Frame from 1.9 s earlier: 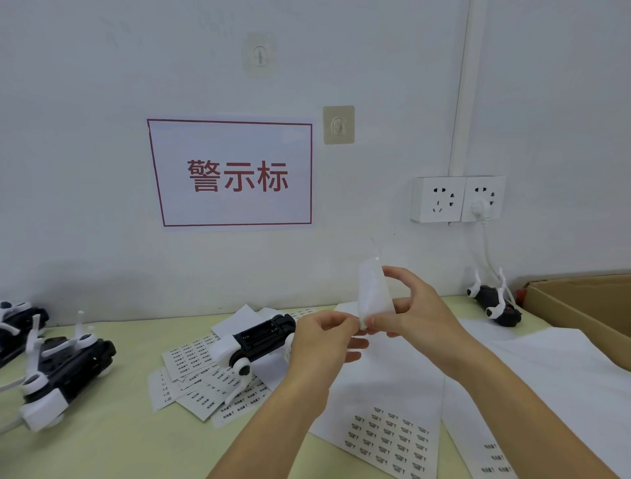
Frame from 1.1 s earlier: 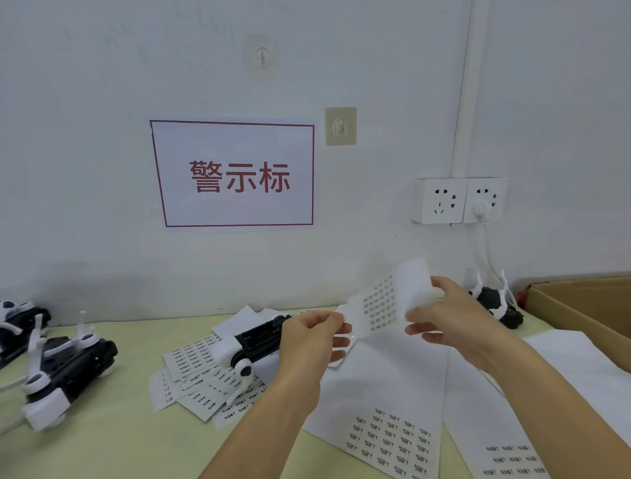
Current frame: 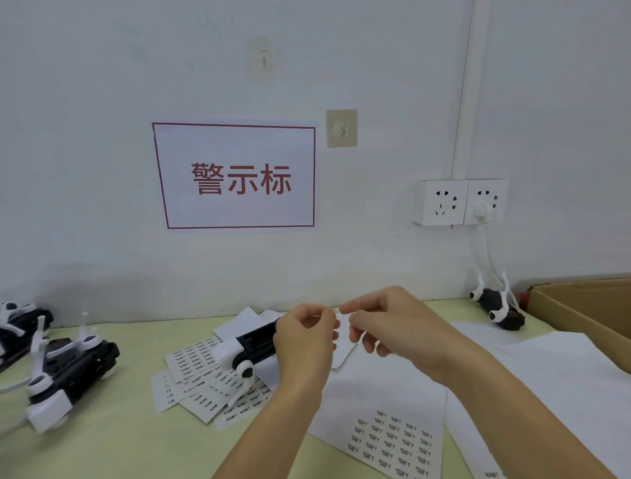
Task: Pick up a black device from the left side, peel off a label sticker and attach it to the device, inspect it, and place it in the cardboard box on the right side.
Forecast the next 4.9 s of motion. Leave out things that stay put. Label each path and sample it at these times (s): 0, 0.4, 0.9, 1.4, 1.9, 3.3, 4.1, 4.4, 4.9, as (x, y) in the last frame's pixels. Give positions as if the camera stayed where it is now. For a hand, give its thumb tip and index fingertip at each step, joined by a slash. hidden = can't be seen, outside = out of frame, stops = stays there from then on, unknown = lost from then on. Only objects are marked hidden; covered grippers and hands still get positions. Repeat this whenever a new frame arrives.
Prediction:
black and white robot dog toy: (255, 345) (255, 345) (255, 345) (255, 345) (255, 345) (271, 335) (319, 307) (332, 302) (334, 304)
small white label sticker: hidden hidden (343, 298) (346, 302) (350, 309) (366, 292) (349, 298) (358, 289) (355, 297)
left hand: (325, 313)/(334, 312) (328, 309)/(339, 308) (335, 308)/(349, 301) (342, 302)/(347, 306) (343, 310)/(351, 312) (272, 348)/(273, 310) (340, 306)/(337, 264) (357, 316)/(353, 257) (360, 313)/(358, 258)
right hand: (355, 321)/(335, 311) (341, 327)/(317, 328) (357, 313)/(339, 303) (361, 314)/(345, 305) (364, 308)/(350, 309) (370, 287)/(367, 295) (349, 290)/(352, 296) (361, 281)/(361, 291) (356, 286)/(358, 297)

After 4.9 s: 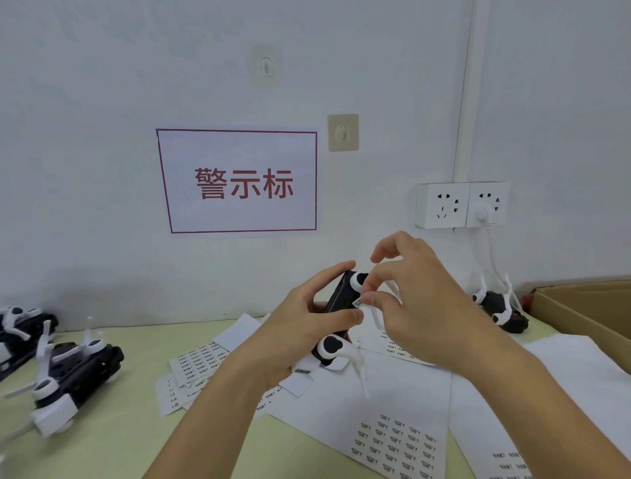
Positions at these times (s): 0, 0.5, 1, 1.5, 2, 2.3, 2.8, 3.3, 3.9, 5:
left hand: (363, 316)/(360, 262) (358, 311)/(359, 262) (356, 304)/(355, 261) (348, 302)/(354, 262) (347, 300)/(353, 262) (351, 300)/(354, 261) (352, 300)/(355, 258) (356, 301)/(359, 253) (356, 296)/(360, 261) (349, 312)/(361, 269)
right hand: (359, 290)/(360, 301) (359, 287)/(355, 296) (356, 289)/(353, 297) (354, 293)/(354, 301) (350, 293)/(349, 298) (351, 288)/(350, 285) (352, 291)/(367, 262) (352, 285)/(348, 274) (356, 291)/(353, 278) (352, 287)/(347, 269)

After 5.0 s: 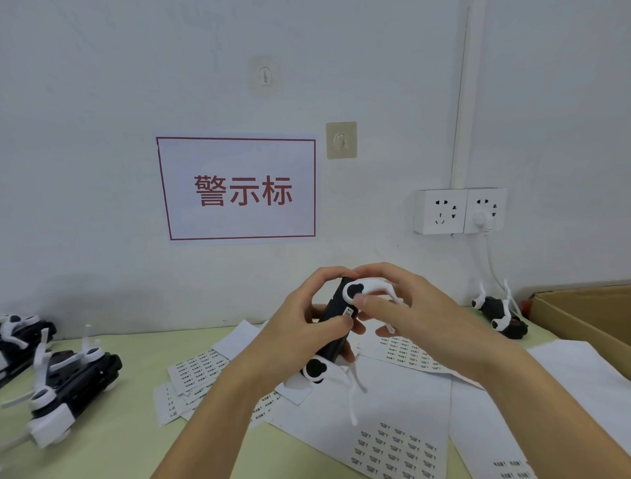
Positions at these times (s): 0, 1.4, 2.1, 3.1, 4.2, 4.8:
black and white robot dog toy: (333, 322) (346, 285) (357, 295) (363, 308) (365, 327) (460, 338)
small white label sticker: (348, 312) (365, 288) (376, 304) (380, 306) (374, 313) (467, 324)
left hand: (348, 319)/(360, 277) (316, 283)/(312, 271) (335, 298)/(322, 266) (337, 296)/(336, 282) (326, 304)/(324, 311) (356, 379)/(360, 357)
right hand: (351, 295)/(345, 277) (377, 271)/(375, 273) (393, 294)/(381, 283) (392, 291)/(381, 300) (397, 288)/(389, 301) (486, 318)/(473, 332)

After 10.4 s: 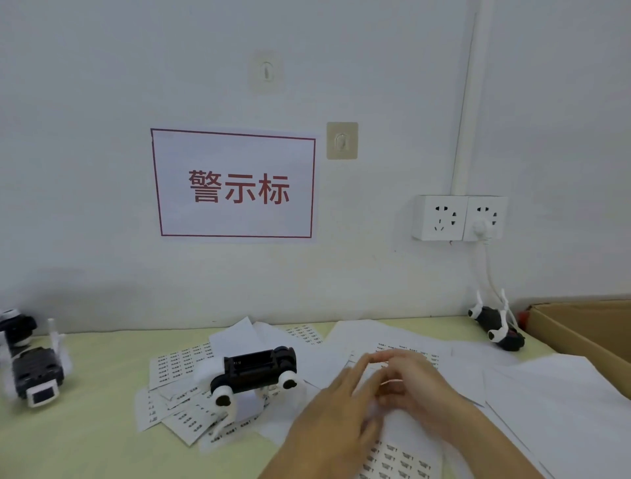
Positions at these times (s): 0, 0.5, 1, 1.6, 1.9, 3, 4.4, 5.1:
white sheet of label stickers: (419, 357) (414, 361) (365, 358) (367, 378) (373, 384) (372, 388) stops
left hand: (379, 398)/(389, 360) (372, 402)/(379, 387) (369, 386)/(369, 358) (358, 363)/(366, 347) (375, 376)/(371, 338) (366, 357)/(367, 366) (352, 362)/(369, 368) (355, 367)/(363, 374)
right hand: (387, 377)/(364, 366) (429, 369)/(444, 332) (359, 365)/(355, 354) (362, 376)/(351, 374) (368, 364)/(359, 365) (366, 371)/(356, 374) (367, 372)/(358, 370) (361, 385)/(361, 380)

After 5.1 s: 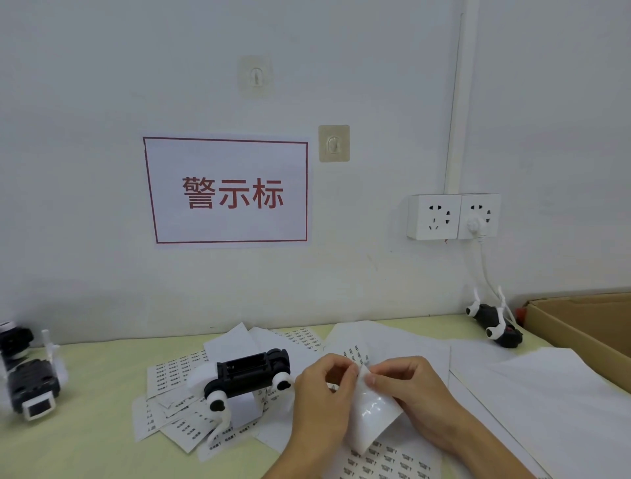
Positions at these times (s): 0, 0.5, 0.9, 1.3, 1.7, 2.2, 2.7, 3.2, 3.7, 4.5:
white sheet of label stickers: (367, 392) (367, 370) (357, 370) stops
left hand: (353, 368)/(361, 375) (334, 358)/(343, 364) (337, 357)/(343, 364) (335, 356)/(342, 362) (337, 356)/(346, 360) (347, 368)/(361, 364) (351, 366)/(357, 377) (351, 366)/(357, 379) (348, 362)/(345, 405) (266, 404)/(276, 338)
right hand: (359, 386)/(360, 381) (387, 362)/(385, 349) (360, 381)/(334, 360) (354, 388)/(327, 356) (357, 385)/(328, 357) (378, 376)/(357, 369) (375, 379)/(356, 371) (360, 368)/(355, 374) (359, 369)/(357, 380) (365, 363)/(362, 374)

